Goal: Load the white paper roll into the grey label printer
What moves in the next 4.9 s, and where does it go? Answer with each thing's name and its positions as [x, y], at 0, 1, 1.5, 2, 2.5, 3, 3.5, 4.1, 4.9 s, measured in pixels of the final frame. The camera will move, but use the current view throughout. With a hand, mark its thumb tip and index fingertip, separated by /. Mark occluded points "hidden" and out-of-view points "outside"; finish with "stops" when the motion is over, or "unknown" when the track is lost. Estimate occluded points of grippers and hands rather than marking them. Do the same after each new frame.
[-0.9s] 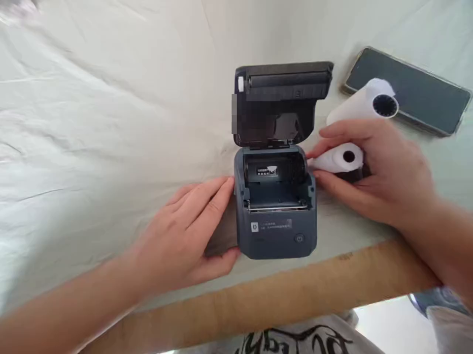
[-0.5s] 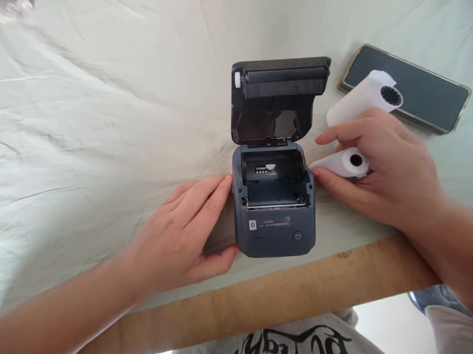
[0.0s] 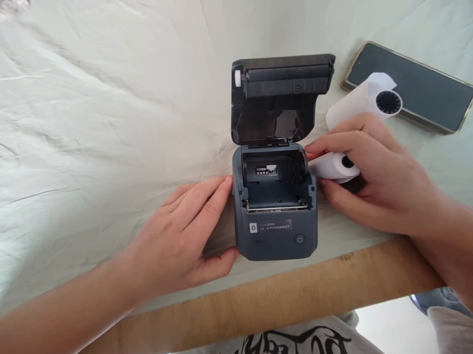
white paper roll with narrow core: [335, 166] [336, 162] [357, 158] [286, 177] [278, 177] [273, 191] [279, 202] [281, 232] [281, 232]
left hand: [230, 235]/[243, 173] [228, 236]/[248, 173] [229, 234]/[245, 172] [228, 236]/[245, 173] [229, 236]/[243, 174] [221, 233]/[261, 223] [225, 235]/[266, 233] [226, 231]/[251, 208] [235, 240]/[247, 180]
right hand: [321, 176]/[297, 156] [312, 173]/[311, 156] [333, 169]/[346, 152] [291, 163]/[299, 187] [285, 175]/[302, 190] [297, 227]/[299, 212] [367, 172]/[340, 121] [282, 194]/[280, 161] [294, 171]/[283, 153]

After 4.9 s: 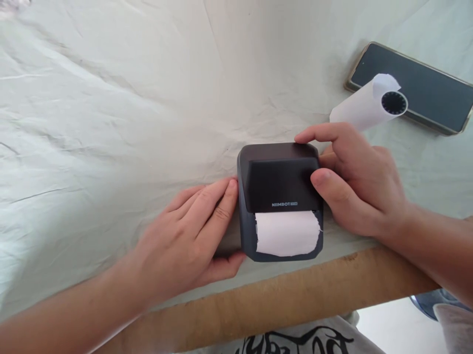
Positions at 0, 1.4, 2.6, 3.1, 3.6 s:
white paper roll with narrow core: [287, 233] [280, 193] [383, 152] [348, 158] [335, 159]
left hand: [239, 240]/[252, 180] [235, 239]/[248, 179] [235, 237]/[240, 182] [233, 236]/[243, 175] [234, 236]/[244, 177]
right hand: [300, 171]/[288, 153] [298, 161]/[312, 181] [349, 182]/[331, 147] [318, 172]/[322, 151] unknown

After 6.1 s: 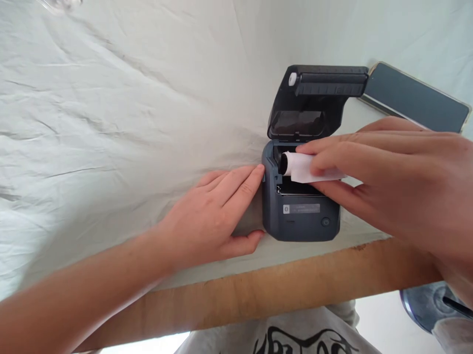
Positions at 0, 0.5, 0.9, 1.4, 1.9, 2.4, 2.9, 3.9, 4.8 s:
white paper roll with wide black core: [312, 167] [296, 178] [303, 183] [303, 188] [306, 210] [306, 210] [306, 210] [306, 210] [362, 148]
left hand: [257, 220]/[268, 171] [259, 224]/[291, 195] [255, 221]/[290, 204] [253, 221]/[288, 207] [256, 221]/[283, 189] [259, 222]/[268, 169] [256, 222]/[267, 172] stops
right hand: [315, 163]/[329, 181] [301, 202]/[315, 214] [325, 172]/[331, 172] [333, 163]/[340, 123] [304, 177]/[297, 155] [333, 175]/[332, 167] [314, 190]/[302, 156] [345, 162]/[329, 173] unknown

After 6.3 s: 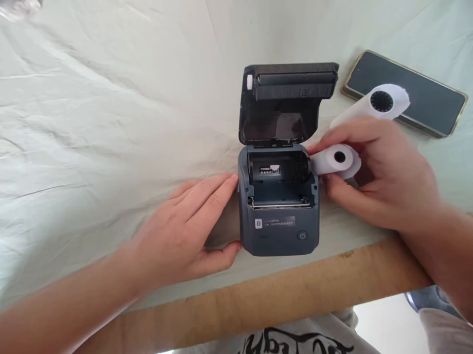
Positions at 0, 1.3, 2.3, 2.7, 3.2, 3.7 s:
white paper roll with narrow core: [333, 160] [273, 173] [279, 193] [285, 222] stops
left hand: [230, 227]/[248, 173] [230, 230]/[249, 175] [230, 227]/[260, 221] [230, 228]/[261, 221] [231, 225]/[258, 183] [235, 235]/[244, 178]
right hand: [320, 175]/[312, 148] [278, 176]/[288, 193] [324, 164]/[327, 130] [286, 190]/[273, 170] [283, 193]/[261, 172] [290, 185]/[277, 149]

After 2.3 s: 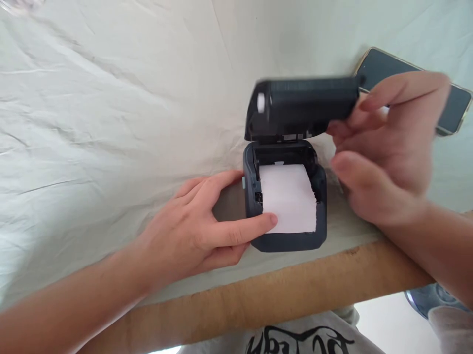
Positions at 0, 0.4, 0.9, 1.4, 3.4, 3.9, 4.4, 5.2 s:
white paper roll with narrow core: [286, 189] [292, 217] [292, 217] [292, 217] [372, 156] [353, 147] [345, 151] [345, 151]
white paper roll with wide black core: [370, 102] [370, 102] [370, 102] [370, 102] [370, 102] [370, 102] [368, 102] [365, 114]
left hand: [236, 223]/[267, 217] [236, 225]/[268, 216] [237, 221]/[266, 178] [241, 231]/[251, 174] [242, 232]/[245, 180] [238, 229]/[254, 174] [240, 230]/[257, 171] [241, 228]/[261, 170]
right hand: [335, 157]/[337, 124] [296, 184]/[282, 165] [291, 188]/[269, 167] [297, 181]/[283, 145] [346, 165]/[322, 131] [324, 166]/[323, 134] [347, 128]/[366, 80] [335, 133]/[347, 106]

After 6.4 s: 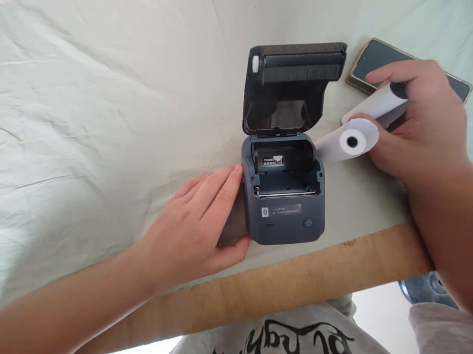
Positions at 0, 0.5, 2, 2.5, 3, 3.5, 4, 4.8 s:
grey label printer: [283, 179] [282, 186] [283, 181] [283, 185] [282, 185] [283, 188] [283, 191] [281, 181]
white paper roll with wide black core: [377, 105] [290, 175] [281, 184] [275, 210] stops
left hand: [238, 223]/[254, 166] [240, 226]/[250, 170] [238, 223]/[269, 216] [242, 226]/[258, 179] [235, 215]/[257, 180] [247, 218]/[270, 185] [264, 227]/[273, 188] [247, 219]/[269, 183]
right hand: [335, 124]/[358, 77] [287, 158]/[302, 173] [293, 158]/[288, 107] [281, 216]/[257, 176] [281, 204]/[279, 201] [287, 210]/[284, 193] [302, 215]/[280, 204] [324, 196]/[352, 222]

